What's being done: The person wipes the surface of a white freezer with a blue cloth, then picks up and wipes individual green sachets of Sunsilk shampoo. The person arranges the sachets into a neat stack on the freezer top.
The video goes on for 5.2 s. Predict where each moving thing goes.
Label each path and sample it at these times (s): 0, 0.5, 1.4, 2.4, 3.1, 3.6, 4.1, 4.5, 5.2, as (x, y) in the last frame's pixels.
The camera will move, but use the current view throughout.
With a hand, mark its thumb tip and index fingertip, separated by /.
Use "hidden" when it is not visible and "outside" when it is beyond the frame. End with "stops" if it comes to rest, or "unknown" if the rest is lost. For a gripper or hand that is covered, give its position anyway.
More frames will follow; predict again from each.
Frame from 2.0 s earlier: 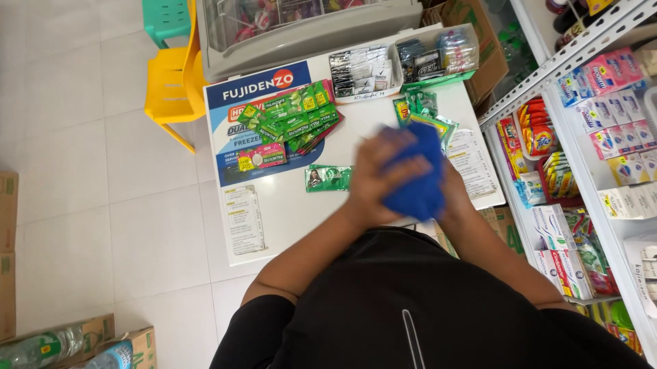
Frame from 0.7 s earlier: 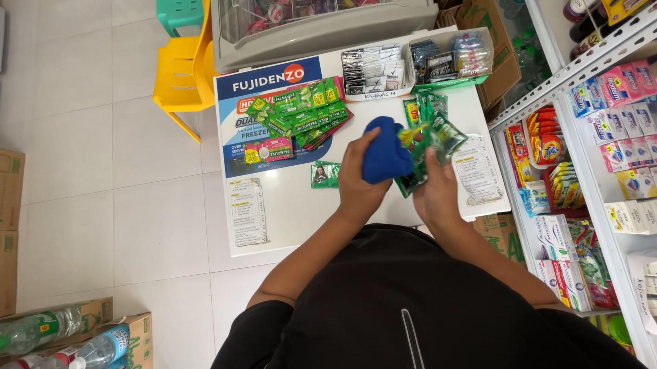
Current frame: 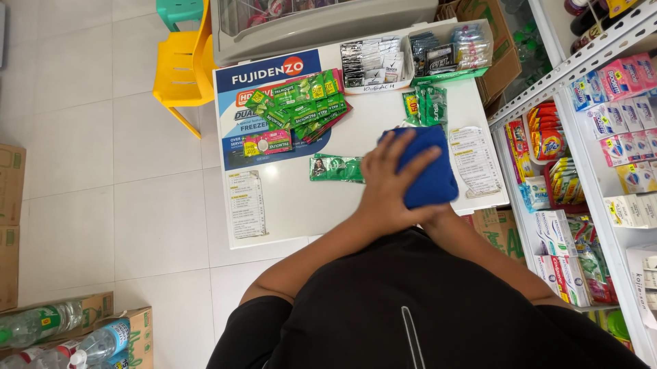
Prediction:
blue cloth: (423, 166) (393, 149) (276, 202) (280, 199) (282, 195) (348, 164) (278, 135) (355, 159) (398, 186)
green Sunsilk sachet with yellow label: (413, 167) (394, 197) (365, 179) (344, 168) (338, 167) stops
green Sunsilk sachet: hidden hidden (390, 169) (416, 177) (380, 175) (373, 171) (365, 168) (381, 179) (394, 147)
left hand: (446, 213)/(435, 152) (411, 171)/(399, 129) (331, 192)/(304, 169) (354, 185)/(354, 169) (298, 203)/(289, 182) (393, 205)/(375, 153) (307, 159)/(277, 122) (384, 188)/(364, 142) (414, 240)/(423, 185)
right hand: (435, 149)/(406, 143) (404, 159)/(381, 166) (379, 166)/(376, 160) (430, 157)/(403, 162) (387, 150)/(356, 162) (362, 150)/(340, 153) (375, 148)/(345, 148) (385, 158)/(373, 146) (389, 147)/(372, 142)

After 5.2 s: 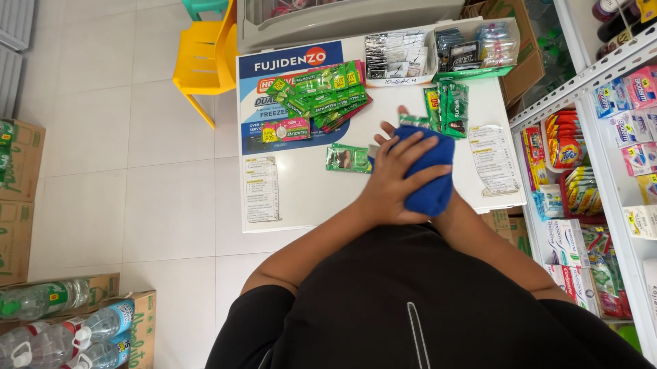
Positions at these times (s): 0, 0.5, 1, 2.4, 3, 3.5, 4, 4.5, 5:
blue cloth: (423, 169) (353, 131) (291, 178) (288, 183) stops
green Sunsilk sachet: (415, 138) (389, 186) (377, 167) (360, 177) (351, 175) stops
green Sunsilk sachet: (454, 109) (454, 109) (454, 109) (454, 109) (454, 109) (454, 109) (457, 104) (453, 108) (485, 139)
left hand: (437, 224)/(449, 169) (373, 136)/(358, 105) (314, 181)/(295, 159) (352, 165)/(351, 156) (415, 150)/(414, 144) (453, 123)/(444, 115) (462, 126)/(439, 107) (451, 127)/(440, 120) (475, 151)/(466, 141)
right hand: (413, 135)/(396, 129) (386, 157)/(364, 160) (386, 162)/(380, 156) (455, 180)/(448, 176) (610, 208)/(598, 208) outside (522, 172)/(523, 181) (540, 143)/(541, 158) (505, 111)/(480, 113)

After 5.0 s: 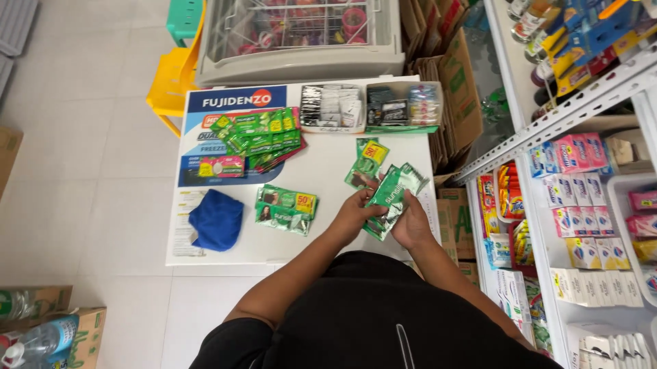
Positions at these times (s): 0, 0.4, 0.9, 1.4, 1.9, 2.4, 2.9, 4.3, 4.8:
blue cloth: (217, 219) (217, 219) (217, 219) (209, 213) (214, 207) (221, 243) (240, 204) (220, 234) (266, 212)
green Sunsilk sachet: (391, 201) (329, 207) (289, 217) (254, 223) (258, 237) (272, 218) (265, 243) (301, 245) (302, 251)
green Sunsilk sachet: (404, 193) hidden hidden hidden hidden hidden hidden (329, 212) (325, 226)
left hand: (387, 210)/(383, 198) (297, 203)/(327, 209) (235, 206)/(244, 200) (218, 215)/(207, 197) (242, 228)/(232, 192) (246, 292)/(242, 240) (264, 237)/(240, 169) (256, 279)/(238, 206) (287, 235)/(287, 190)
right hand: (402, 179)/(384, 176) (320, 204)/(319, 179) (297, 201)/(282, 192) (262, 205)/(246, 207) (257, 215)/(251, 213) (275, 215)/(270, 214) (270, 226)/(267, 222) (313, 207)/(299, 203) (318, 220)/(304, 222)

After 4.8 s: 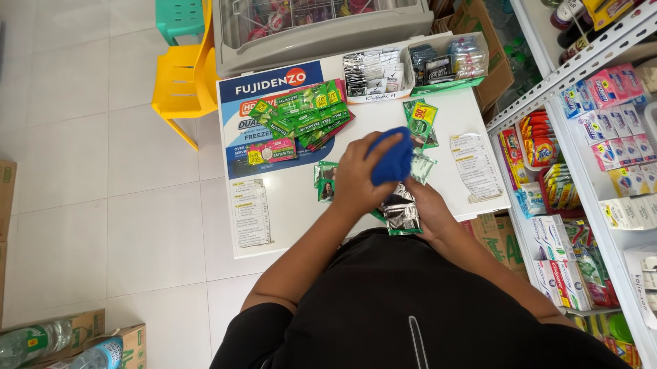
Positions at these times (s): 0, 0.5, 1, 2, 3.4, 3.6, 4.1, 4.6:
blue cloth: (391, 157) (280, 191) (284, 194) (284, 194) (383, 167) (380, 151) (406, 167) (365, 151)
green Sunsilk sachet: (400, 203) (385, 188) (377, 195) (352, 171) (345, 181) stops
green Sunsilk sachet: (415, 176) (397, 178) (388, 186) (415, 190) hidden (384, 199) (388, 191) (393, 181)
left hand: (403, 181)/(397, 136) (301, 192)/(285, 172) (364, 199)/(384, 185) (358, 184)/(358, 150) (419, 203)/(407, 159) (405, 172)/(393, 138) (425, 218)/(418, 156) (379, 164)/(357, 129)
right hand: (408, 172)/(390, 178) (391, 169)/(373, 181) (378, 176)/(364, 187) (417, 172)/(403, 167) (381, 152)/(361, 160) (389, 158)/(367, 165) (395, 156)/(373, 164) (392, 165)/(380, 170)

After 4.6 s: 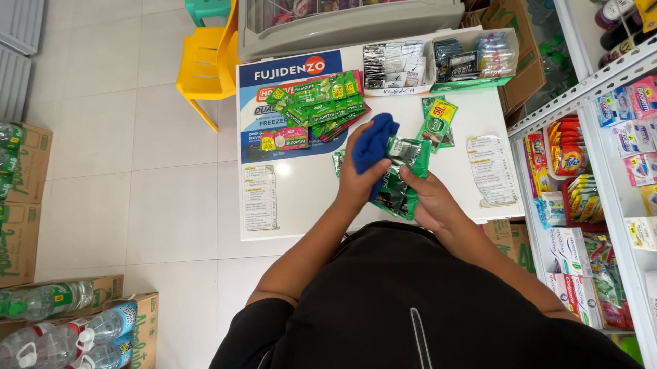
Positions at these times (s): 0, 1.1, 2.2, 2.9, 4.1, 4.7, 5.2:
blue cloth: (374, 146) (377, 156) (364, 165) (293, 190) stops
green Sunsilk sachet with yellow label: (362, 151) (362, 151) (362, 151) (362, 151) (366, 151) (368, 136) (369, 137)
green Sunsilk sachet: (352, 174) (352, 174) (352, 174) (352, 174) (373, 167) (373, 150) (367, 152)
green Sunsilk sachet: (401, 178) (422, 182) (392, 188) (384, 182) (370, 186) (371, 158) (366, 164)
green Sunsilk sachet: hidden (419, 149) (399, 162) (398, 168) (425, 181) (426, 183) (428, 170)
left hand: (388, 160)/(370, 123) (390, 192)/(378, 134) (372, 157)/(373, 132) (349, 172)/(358, 149) (365, 200)/(361, 171) (369, 172)/(358, 145) (334, 191)/(308, 153)
right hand: (401, 163)/(390, 166) (426, 159)/(409, 157) (395, 194)/(383, 172) (397, 176)/(379, 174) (426, 176)/(415, 169) (428, 178)/(416, 172) (443, 157)/(417, 158)

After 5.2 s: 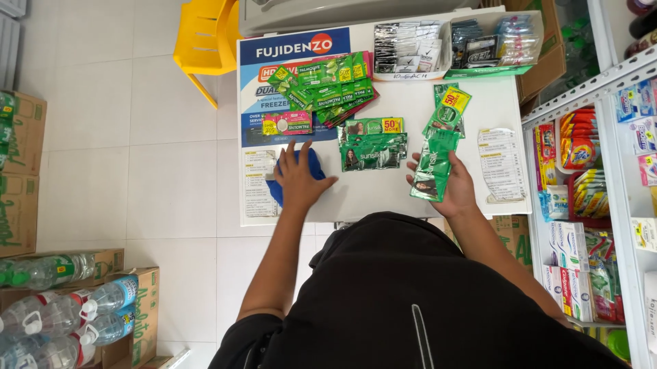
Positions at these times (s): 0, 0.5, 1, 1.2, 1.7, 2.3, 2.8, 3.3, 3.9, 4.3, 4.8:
blue cloth: (296, 177) (351, 149) (400, 141) (364, 118) (422, 171) (356, 127) (429, 183) (363, 142) (298, 173) stops
green Sunsilk sachet: (434, 165) (404, 160) (403, 180) (404, 173) (403, 177) (403, 181) (404, 188) (405, 194) (394, 171) (380, 163) (371, 171)
left hand: (335, 182)/(310, 142) (372, 172)/(348, 132) (421, 160)/(410, 122) (368, 126)/(351, 103) (432, 213)/(444, 168) (366, 139)/(350, 108) (456, 238)/(461, 179) (379, 148)/(364, 118) (325, 178)/(310, 154) stops
right hand: (451, 152)/(423, 152) (410, 147)/(404, 132) (413, 153)/(389, 153) (417, 154)/(390, 157) (428, 154)/(403, 150) (411, 177)/(409, 167) (430, 153)/(411, 163) (394, 157)/(395, 194) (404, 169)/(405, 165) (401, 170)/(398, 168) (395, 177)/(386, 174)

